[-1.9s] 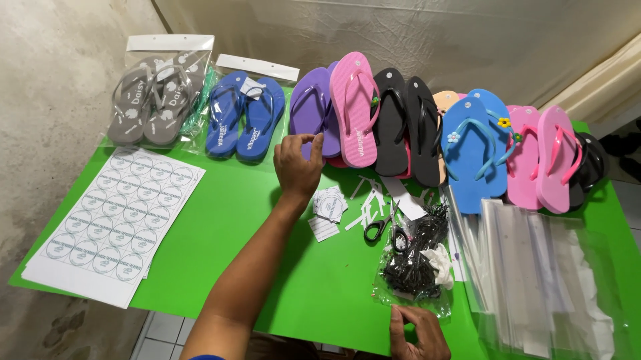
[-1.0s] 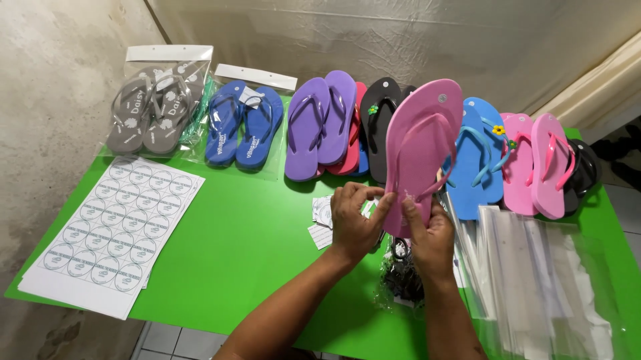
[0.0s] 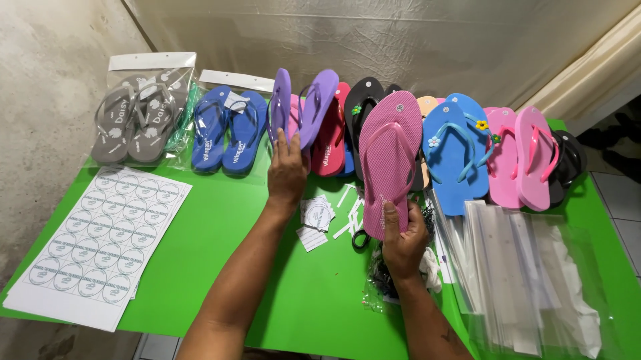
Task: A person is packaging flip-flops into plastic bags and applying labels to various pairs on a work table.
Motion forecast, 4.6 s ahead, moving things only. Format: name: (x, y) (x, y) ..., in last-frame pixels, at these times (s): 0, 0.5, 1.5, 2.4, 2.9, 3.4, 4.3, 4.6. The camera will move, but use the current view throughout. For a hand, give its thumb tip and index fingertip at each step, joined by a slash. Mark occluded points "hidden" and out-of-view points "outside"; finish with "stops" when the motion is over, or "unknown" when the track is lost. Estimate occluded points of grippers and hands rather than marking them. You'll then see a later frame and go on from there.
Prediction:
pink flip-flop with white logo: (390, 163) (347, 171) (297, 130) stops
purple flip-flop: (280, 112) (221, 128) (335, 171) (295, 190) (253, 185) (230, 233) (229, 247) (229, 247)
purple flip-flop: (317, 110) (287, 120) (397, 174) (369, 180) (305, 197) (282, 242) (279, 239) (284, 235)
crumpled white tissue: (431, 268) (431, 268) (431, 268) (431, 268) (431, 268) (431, 268) (444, 259) (385, 250)
left hand: (300, 156)/(296, 134) (259, 191)/(253, 169) (335, 251)/(343, 227) (287, 182)/(286, 186) (246, 184)/(253, 184) (215, 215)/(221, 229) (241, 180)/(228, 183) (259, 183)/(249, 186)
right hand: (385, 204)/(386, 207) (371, 196)/(371, 188) (365, 210)/(357, 190) (356, 203)/(369, 211) (317, 231)/(314, 220) (298, 246)/(297, 233) (451, 259)/(452, 249) (357, 244)/(369, 256)

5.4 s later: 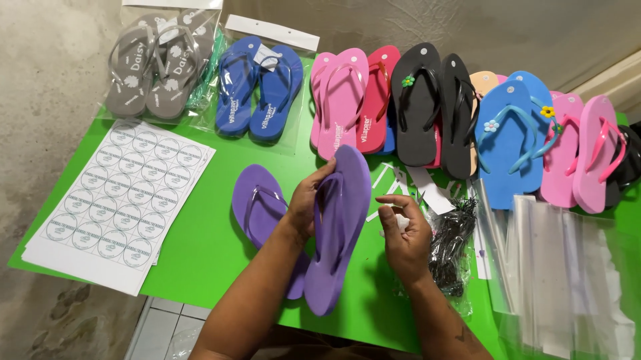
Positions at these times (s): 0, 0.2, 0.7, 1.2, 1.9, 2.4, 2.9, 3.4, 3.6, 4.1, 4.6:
purple flip-flop: (338, 228) (332, 243) (342, 246) (350, 245) (351, 248) (367, 240) (363, 255) (363, 257) (371, 256) (369, 220) (362, 223)
crumpled white tissue: (403, 222) (403, 226) (409, 230) (418, 231) (421, 220) (424, 217) (421, 233) (423, 235) (427, 228) (435, 214) (425, 220)
left hand: (337, 158)/(351, 168) (363, 182)/(375, 199) (361, 183)/(367, 191) (382, 226)/(373, 187) (356, 185)/(360, 186) (358, 197)/(366, 192) (390, 230)/(389, 201) (383, 229)/(381, 211) (391, 224)/(389, 210) (381, 190)/(365, 199) (327, 175)/(346, 172)
right hand: (384, 207)/(379, 201) (378, 208)/(382, 194) (379, 208)/(385, 196) (382, 210)/(391, 205) (392, 202)/(390, 196) (391, 204)/(386, 197) (386, 226)/(380, 222) (380, 219)/(376, 222) (391, 219)/(385, 226) (406, 203)/(412, 182) (397, 200)/(383, 201)

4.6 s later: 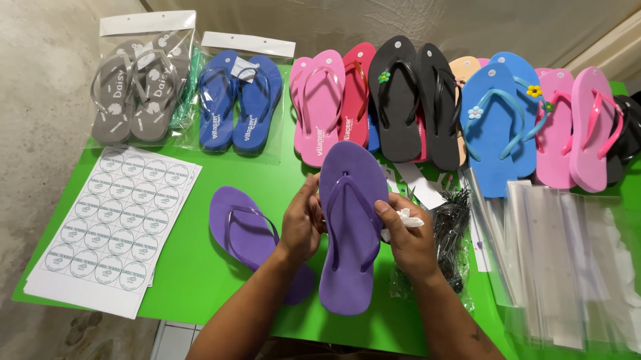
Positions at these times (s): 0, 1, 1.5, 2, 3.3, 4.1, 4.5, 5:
purple flip-flop: (351, 227) (342, 250) (337, 269) (325, 239) (328, 222) (323, 208) (304, 193) (299, 193)
crumpled white tissue: (407, 220) (364, 197) (366, 202) (372, 213) (352, 230) (337, 223) (325, 251) (321, 248)
left hand: (311, 181)/(332, 177) (351, 208)/(345, 217) (360, 226)/(353, 232) (337, 202)/(333, 208) (326, 190)/(325, 196) (317, 173)/(315, 184) (291, 162)/(291, 175) (282, 164)/(281, 178)
right hand: (379, 201)/(366, 203) (373, 202)/(372, 193) (367, 208)/(365, 194) (378, 219)/(372, 210) (359, 231)/(355, 227) (350, 223)/(349, 216) (326, 253)/(324, 249) (326, 247)/(321, 243)

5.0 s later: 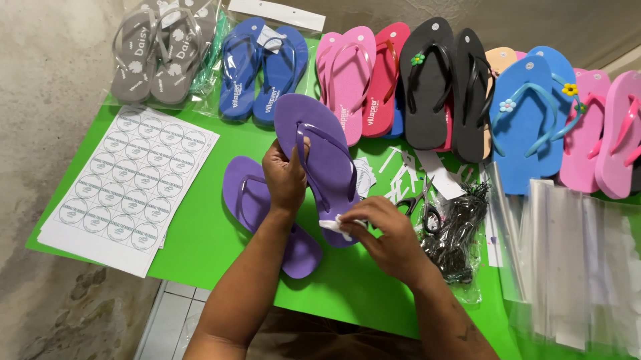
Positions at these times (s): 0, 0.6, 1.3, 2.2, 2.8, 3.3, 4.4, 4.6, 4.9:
purple flip-flop: (258, 207) (258, 207) (258, 207) (294, 225) (319, 233) (315, 230) (313, 238) stops
purple flip-flop: (320, 168) (347, 180) (409, 149) (402, 157) stops
crumpled white tissue: (338, 226) (383, 233) (416, 207) (430, 198) (373, 190) (332, 144) (312, 213) (313, 229) (336, 324)
left hand: (306, 138)/(304, 152) (323, 148)/(328, 153) (280, 145)/(285, 123) (285, 213)/(266, 217) (343, 291)/(334, 268) (346, 291)/(339, 269) (332, 313)/(328, 311) (326, 314)/(318, 309) (327, 317)/(306, 309)
right hand: (343, 226)/(339, 221) (377, 205)/(371, 199) (403, 180)/(406, 187) (410, 210)/(419, 193) (363, 192)/(366, 173) (331, 146)/(333, 138) (315, 213)/(320, 209) (317, 228)/(322, 229) (333, 321)/(334, 319)

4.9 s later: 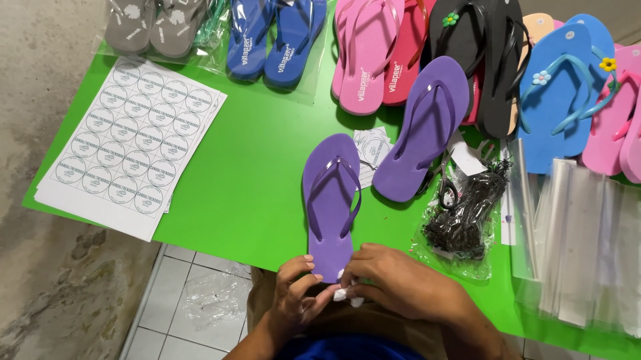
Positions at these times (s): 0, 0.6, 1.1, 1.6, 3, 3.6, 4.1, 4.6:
purple flip-flop: (330, 207) (332, 207) (331, 207) (293, 174) (318, 182) (343, 184) (383, 221) (363, 185)
crumpled white tissue: (349, 295) (360, 291) (387, 259) (406, 261) (414, 294) hidden hidden (417, 294)
left hand: (337, 287)/(317, 280) (341, 320)/(309, 273) (320, 183)/(307, 183) (306, 126)/(311, 128) (301, 150)/(309, 139) (331, 160)/(299, 136) (335, 179)/(363, 160) (350, 125)/(354, 130)
right hand: (346, 293)/(346, 291) (358, 291)/(359, 288) (393, 267)/(394, 260) (413, 264)/(413, 256) (389, 289)/(390, 277) (403, 273)/(396, 257) (400, 282)/(387, 282) (407, 292)/(392, 292)

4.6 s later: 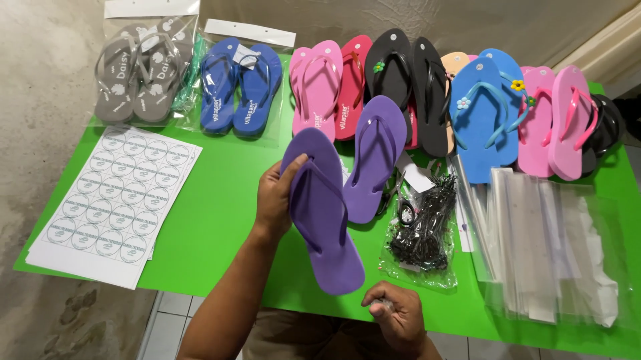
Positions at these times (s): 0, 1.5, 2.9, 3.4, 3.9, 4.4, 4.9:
purple flip-flop: (322, 210) (285, 184) (309, 193) (310, 193) (278, 194) (289, 181) (255, 189)
crumpled white tissue: (386, 305) (330, 199) (346, 210) (348, 207) (355, 211) (331, 234) (309, 255)
left hand: (303, 160)/(309, 164) (270, 130)/(283, 141) (306, 146)/(308, 153) (308, 146)/(309, 153) (263, 133)/(286, 149) (263, 131)/(283, 138) (221, 135)/(253, 150)
right hand: (373, 304)/(365, 308) (299, 192)/(310, 189) (320, 196)/(325, 172) (321, 195)/(325, 179) (331, 199)/(325, 205) (303, 223)/(323, 233) (278, 260)/(305, 255)

